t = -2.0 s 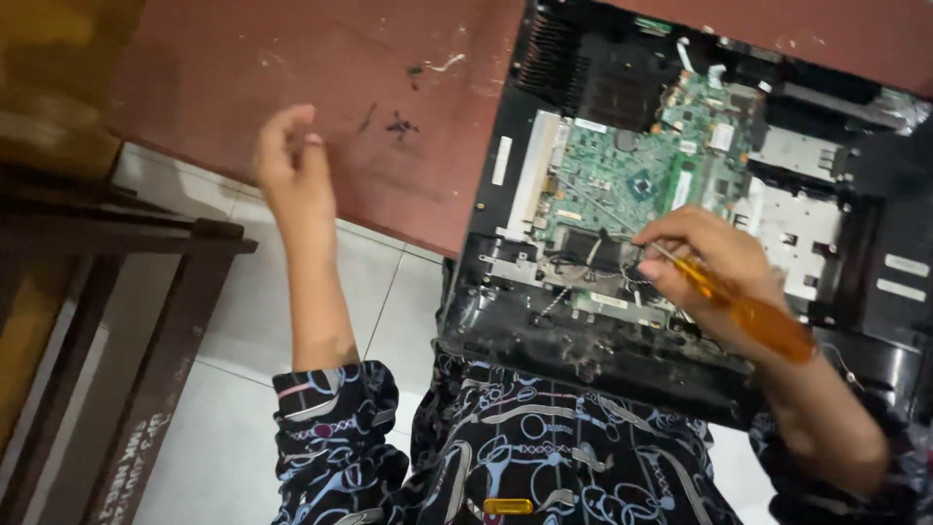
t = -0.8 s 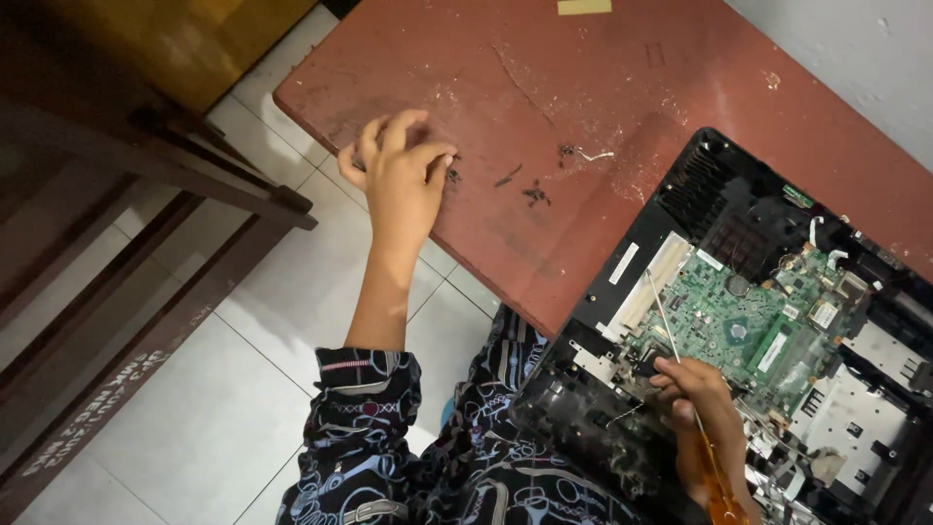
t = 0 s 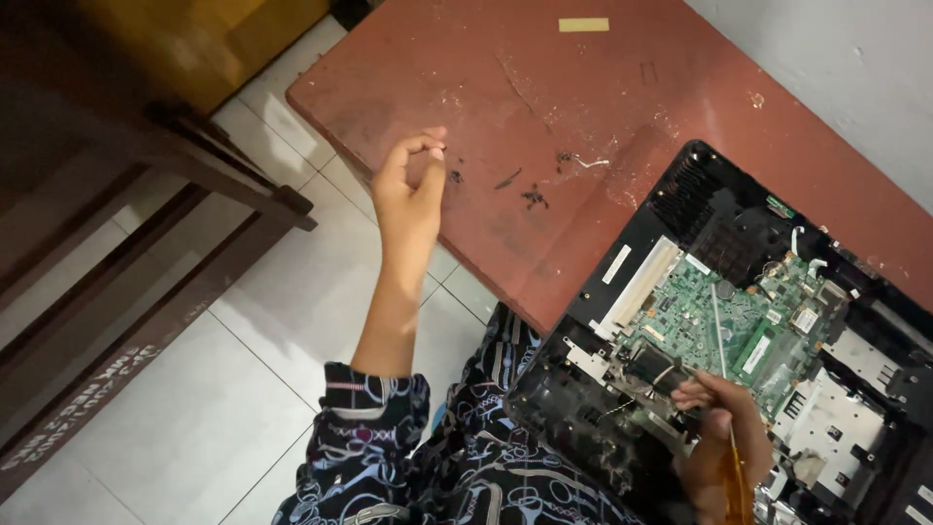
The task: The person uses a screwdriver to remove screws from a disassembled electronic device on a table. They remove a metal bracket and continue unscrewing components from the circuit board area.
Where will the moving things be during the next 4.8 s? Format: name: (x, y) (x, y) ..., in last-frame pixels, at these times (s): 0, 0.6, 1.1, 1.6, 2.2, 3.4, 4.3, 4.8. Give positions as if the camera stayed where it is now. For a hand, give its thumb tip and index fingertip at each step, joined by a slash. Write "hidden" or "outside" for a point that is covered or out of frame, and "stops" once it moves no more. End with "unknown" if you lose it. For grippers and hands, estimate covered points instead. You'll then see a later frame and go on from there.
orange-handled screwdriver: (727, 413) (780, 502) outside outside outside outside (913, 491) (885, 466)
small black screw: (442, 149) (653, 306) (766, 395) (775, 410) (698, 391) (710, 461) (749, 388) (728, 382)
left hand: (440, 156)/(447, 153) (644, 306)/(642, 308) (763, 395)/(774, 374) (767, 412)/(767, 400) (690, 394)/(695, 388) (703, 466)/(698, 454) (706, 424)/(708, 398) (695, 428)/(698, 402)
right hand: (729, 410)/(702, 369) (774, 491)/(741, 439) outside outside outside outside (883, 461)/(852, 445) (829, 424)/(813, 422)

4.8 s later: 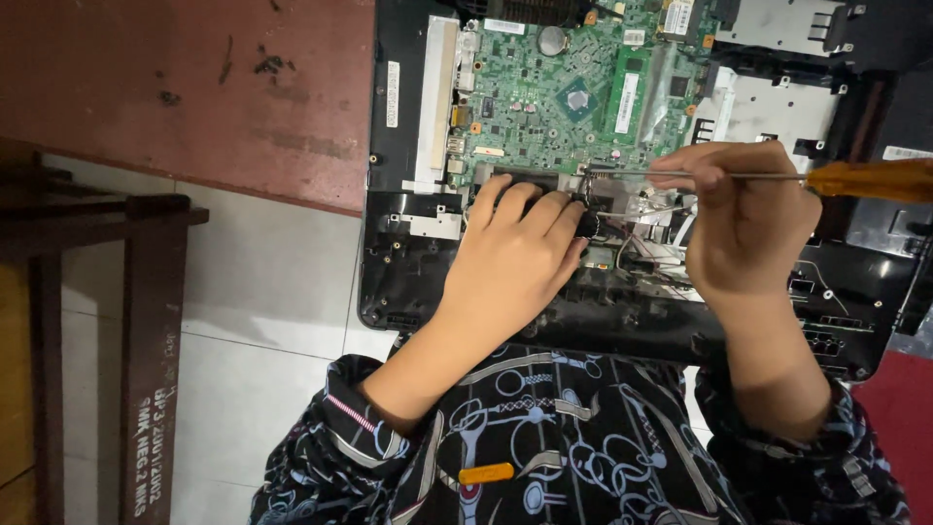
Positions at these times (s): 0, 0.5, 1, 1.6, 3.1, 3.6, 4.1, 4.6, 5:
orange-handled screwdriver: (787, 178) (772, 167) (756, 140) (743, 144) (822, 233) (777, 187) (765, 169) (740, 136) (728, 85)
left hand: (581, 239)/(575, 207) (576, 249)/(575, 201) (593, 188)/(577, 164) (600, 192)/(606, 160) (627, 192)/(632, 177) (609, 178)/(621, 165) (607, 176)/(620, 166) (614, 175)/(626, 169) (615, 172)/(627, 172)
right hand: (710, 161)/(697, 166) (673, 171)/(634, 150) (601, 175)/(630, 162) (617, 170)/(633, 166) outside/(823, 218) (848, 213)/(811, 183) (925, 156)/(820, 58) (875, 116)/(794, 12) (712, 161)/outside

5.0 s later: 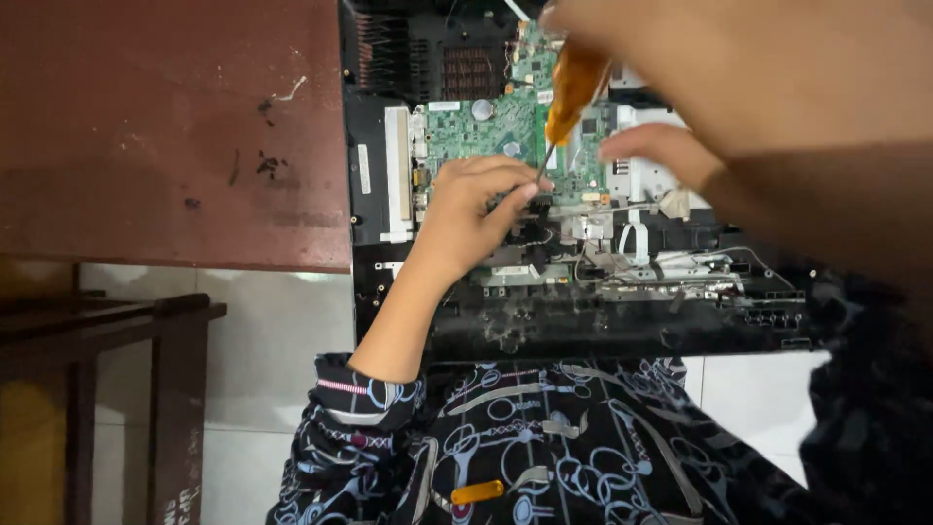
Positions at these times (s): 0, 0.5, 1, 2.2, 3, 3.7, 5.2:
orange-handled screwdriver: (569, 105) (598, 141) (580, 94) (595, 149) (669, 104) (711, 167) (858, 390)
left hand: (542, 190)/(553, 189) (545, 198)/(560, 196) (530, 194)/(542, 193) (531, 192)/(546, 200) (171, 283)/(151, 275) (186, 172)/(195, 169) (592, 266)/(591, 256)
right hand: (572, 156)/(602, 24) (607, 193)/(648, 98) (559, 111)/(642, 33) (705, 88)/(609, 70) (721, 47)/(723, 59) (611, 169)/(603, 195) (715, 317)/(647, 291)

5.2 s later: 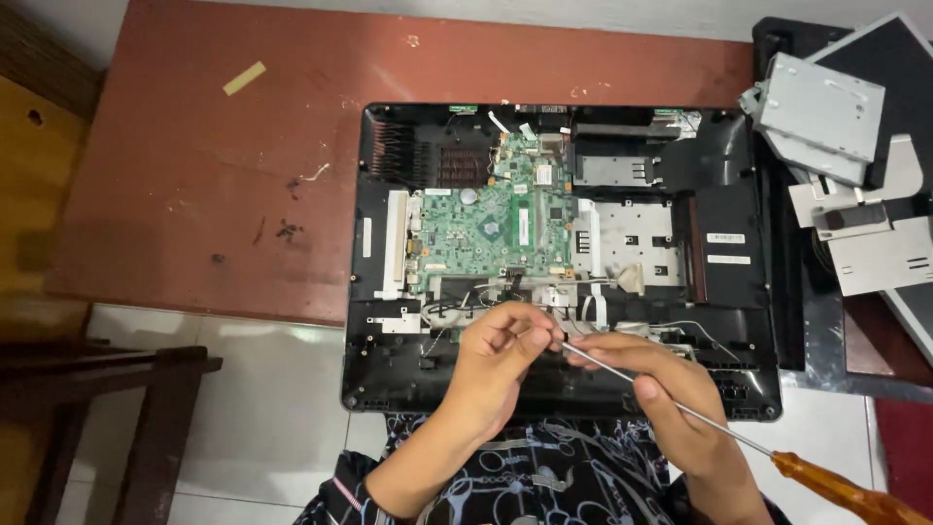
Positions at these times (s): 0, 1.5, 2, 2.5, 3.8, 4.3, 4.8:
orange-handled screwdriver: (751, 443) hidden hidden hidden (754, 351) (715, 360) (773, 256)
small black screw: (555, 338) (420, 214) (437, 258) (513, 312) (529, 320) (523, 318) (621, 229)
left hand: (549, 335)/(549, 327) (416, 213)/(415, 212) (427, 251)/(427, 248) (508, 316)/(507, 309) (525, 316)/(528, 318) (517, 311)/(523, 313) (395, 262)/(376, 230)

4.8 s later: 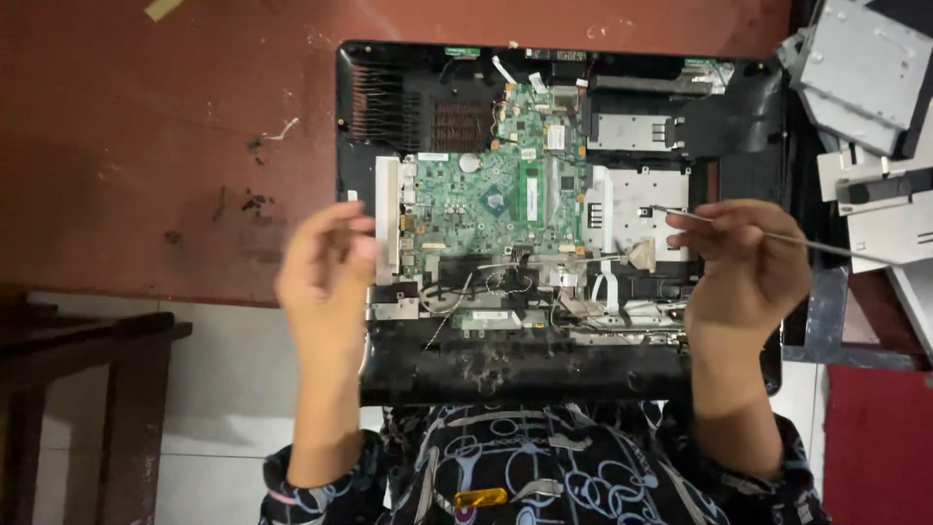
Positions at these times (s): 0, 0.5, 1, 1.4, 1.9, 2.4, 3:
orange-handled screwdriver: (831, 249) (746, 236) (735, 216) (754, 222) (792, 220) (811, 243) (803, 278)
small black screw: (652, 207) (581, 247) (577, 250) (582, 250) (605, 271) (601, 278) (558, 285)
left hand: (393, 249)/(368, 209) (385, 226)/(376, 201) (391, 228)/(387, 201) (427, 232)/(424, 212) (607, 280)/(602, 268) (600, 280)/(595, 276) (607, 286)/(598, 282)
right hand: (767, 233)/(726, 238) (619, 232)/(610, 250) (606, 234)/(598, 251) (622, 235)/(609, 253) (689, 243)/(656, 257) (692, 256)/(658, 269) (688, 278)/(657, 281)

